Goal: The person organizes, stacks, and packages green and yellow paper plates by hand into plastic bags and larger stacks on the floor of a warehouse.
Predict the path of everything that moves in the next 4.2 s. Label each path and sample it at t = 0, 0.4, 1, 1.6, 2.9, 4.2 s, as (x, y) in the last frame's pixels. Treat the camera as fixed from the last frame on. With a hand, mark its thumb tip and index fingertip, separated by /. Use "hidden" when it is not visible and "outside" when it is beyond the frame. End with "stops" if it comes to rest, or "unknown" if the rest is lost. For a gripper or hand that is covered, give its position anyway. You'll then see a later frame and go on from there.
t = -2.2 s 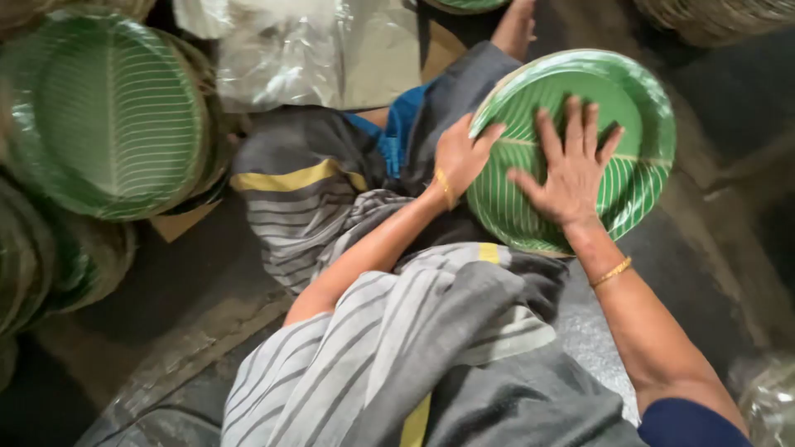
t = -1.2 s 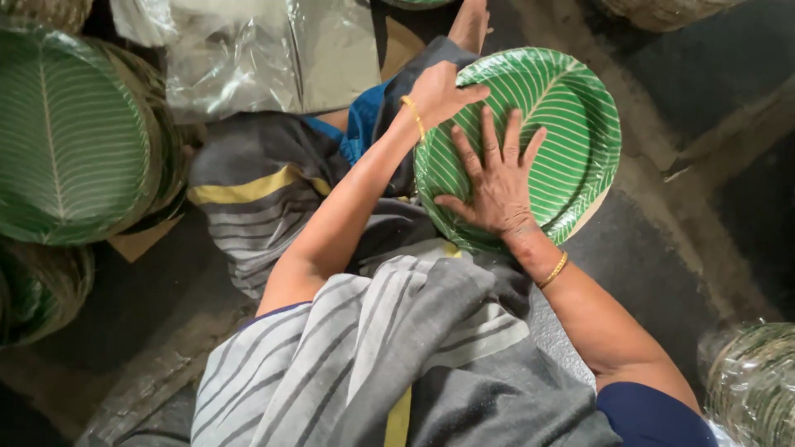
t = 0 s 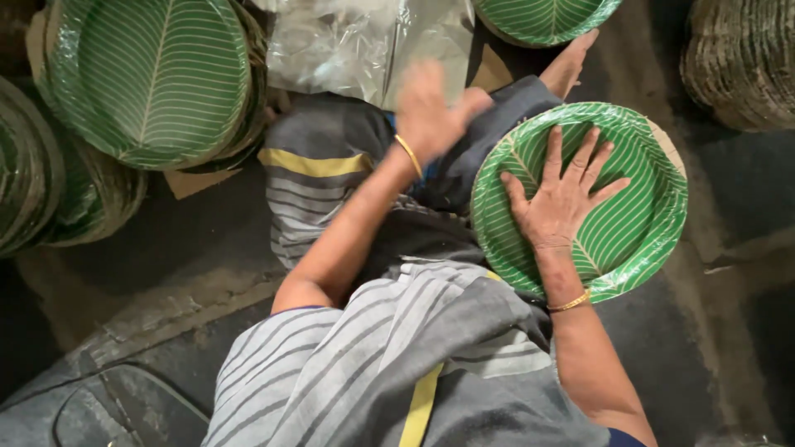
stack of green leaf-print paper plates: (580, 202) (588, 198) (636, 194) stops
clear plastic bag: (335, 47) (348, 10) (547, 117) (603, 145) (587, 148) (536, 162)
left hand: (485, 96)/(442, 77) outside (492, 139)/(496, 136) (480, 121)/(486, 101) (543, 251)/(563, 229) (540, 238)/(551, 221)
right hand: (503, 173)/(558, 128) (507, 168)/(565, 123) (720, 187)/(602, 124) (607, 207)/(624, 197) (591, 190)/(584, 190) (579, 214)/(579, 218)

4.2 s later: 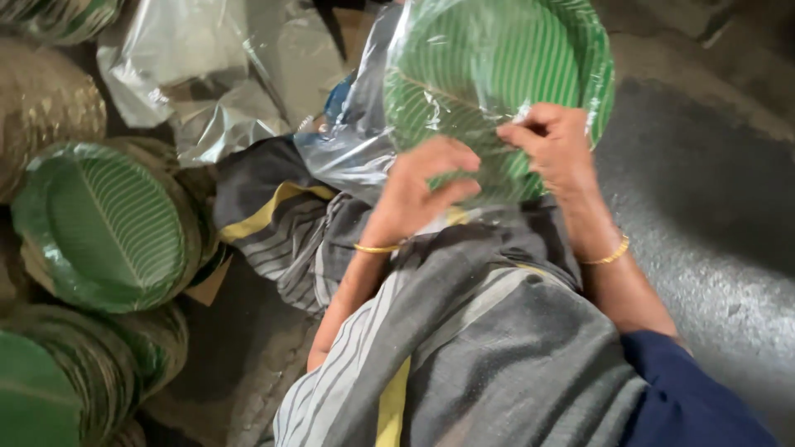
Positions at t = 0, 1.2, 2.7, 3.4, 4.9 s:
stack of green leaf-print paper plates: (499, 89) (499, 89) (499, 89) (483, 123) (519, 114)
clear plastic bag: (416, 118) hidden outside (451, 76) (459, 103)
right hand: (505, 129)/(509, 133) (486, 150)/(518, 90) outside (540, 53)/(524, 24) (535, 143)/(534, 134)

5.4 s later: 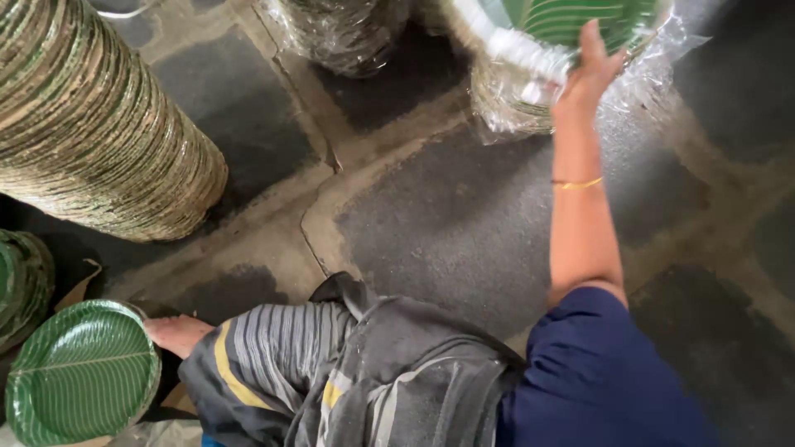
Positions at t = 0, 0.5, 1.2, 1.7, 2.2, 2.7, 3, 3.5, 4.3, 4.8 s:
stack of green leaf-print paper plates: hidden hidden hidden hidden outside outside (44, 388) stops
stack of green leaf-print paper plates: hidden hidden hidden hidden hidden hidden hidden (100, 76) outside (152, 362)
right hand: (585, 27)/(605, 34) (392, 188)/(392, 187) (283, 426)/(273, 430) outside (207, 307)/(167, 287) (186, 260)/(151, 273) (200, 369)/(190, 389) (191, 361)/(185, 396) (189, 363)/(189, 397) (193, 343)/(164, 368)

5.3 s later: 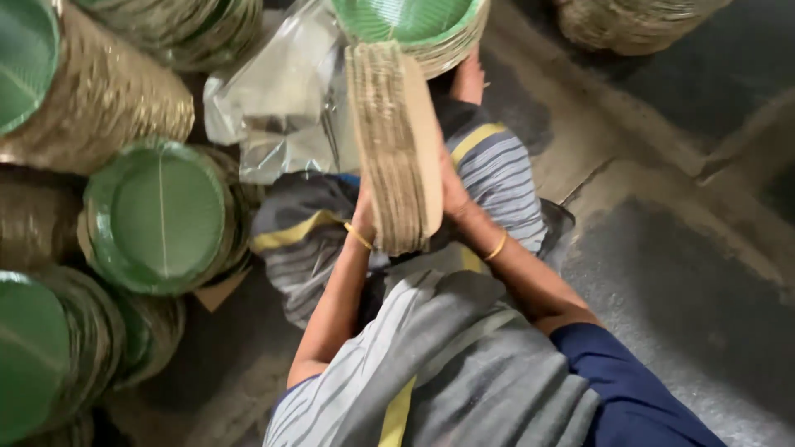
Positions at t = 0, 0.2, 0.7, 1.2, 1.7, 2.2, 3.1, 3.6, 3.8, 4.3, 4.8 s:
stack of green leaf-print paper plates: (394, 147) (406, 152) (451, 145) (411, 147) (417, 138) (486, 133) (524, 122) (520, 123) (515, 122) (515, 64) outside
left hand: (383, 159)/(378, 130) (411, 166)/(383, 116) (459, 165)/(436, 106) (396, 142)/(401, 114) (432, 154)/(419, 109) (475, 209)/(487, 175) (435, 147)/(444, 128) (425, 149)/(440, 135) (420, 146)/(440, 150) (419, 160)/(432, 170) (427, 169)/(439, 180)
right hand: (419, 146)/(403, 125) (470, 130)/(435, 91) (527, 151)/(500, 73) (465, 127)/(449, 73) (481, 116)/(437, 103) (534, 160)/(513, 139) (668, 127)/(609, 106) (588, 149)/(581, 136) (582, 158)/(565, 150) (570, 123)/(550, 98) outside

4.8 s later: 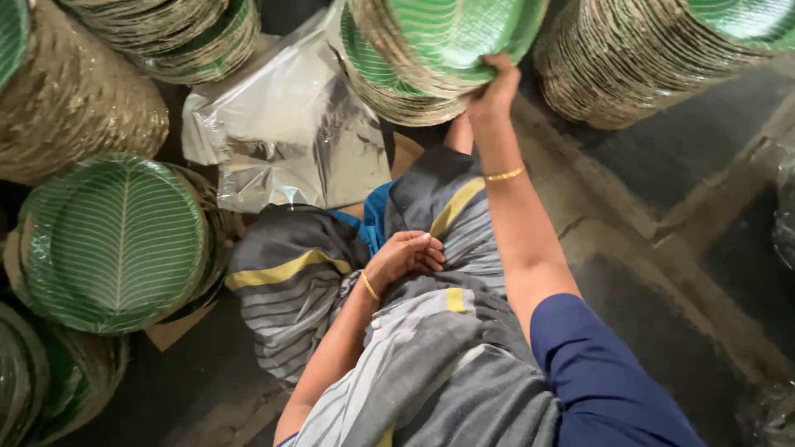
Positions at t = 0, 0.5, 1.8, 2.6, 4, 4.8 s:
stack of green leaf-print paper plates: (447, 27) (426, 53) stops
small stack of green paper plates: hidden hidden (392, 201) (451, 238) (450, 261) (481, 237)
green leaf-print paper plate: hidden hidden hidden hidden (380, 287) (199, 268)
left hand: (427, 234)/(438, 246) (416, 215)/(415, 216) (447, 241)/(437, 233) (279, 266)/(281, 255) (471, 340)/(449, 326) (291, 284)/(259, 288)
right hand: (492, 54)/(491, 43) (454, 110)/(459, 100) (422, 223)/(433, 145) (603, 233)/(598, 198) (422, 312)/(445, 268) (530, 273)/(537, 225)

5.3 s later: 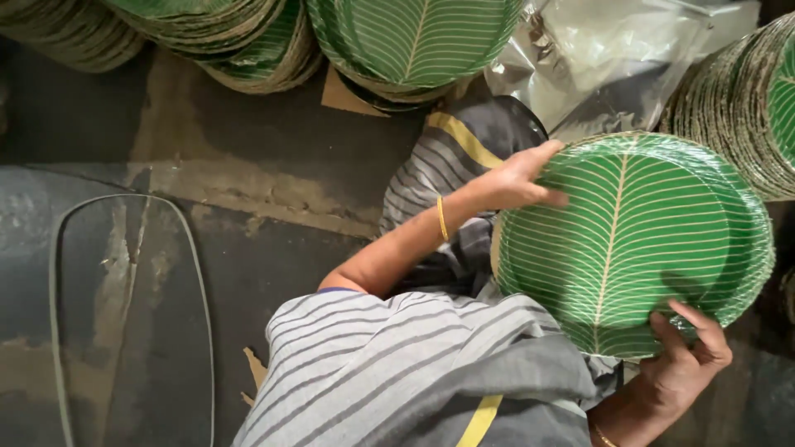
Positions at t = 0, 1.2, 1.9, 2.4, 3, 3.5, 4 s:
small stack of green paper plates: (634, 246) (622, 221) (622, 230) (620, 232) stops
light green paper plate: hidden hidden outside (423, 9) stops
green paper plate with brown underside: hidden hidden outside outside outside outside (35, 3)
right hand: (652, 327)/(672, 310) (624, 294)/(643, 276) (627, 298)/(645, 283) (622, 301)/(642, 286) stops

